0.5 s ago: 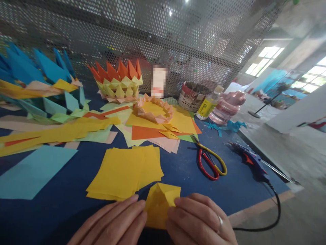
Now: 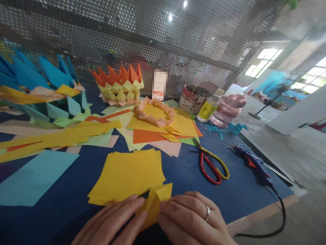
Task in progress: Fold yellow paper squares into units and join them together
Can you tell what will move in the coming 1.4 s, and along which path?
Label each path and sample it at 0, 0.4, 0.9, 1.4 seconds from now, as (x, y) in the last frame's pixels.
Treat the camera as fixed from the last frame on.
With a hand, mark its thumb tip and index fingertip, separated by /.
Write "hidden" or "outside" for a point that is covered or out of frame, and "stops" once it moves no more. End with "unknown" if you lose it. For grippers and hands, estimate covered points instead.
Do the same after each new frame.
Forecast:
folded yellow paper unit: (155, 203) (154, 174) (154, 171) (153, 171)
stack of yellow paper squares: (127, 176) (126, 174) (122, 170) (123, 168)
right hand: (174, 216)/(160, 220) (173, 193)/(160, 189) (169, 174)/(164, 181) (165, 176)/(158, 178)

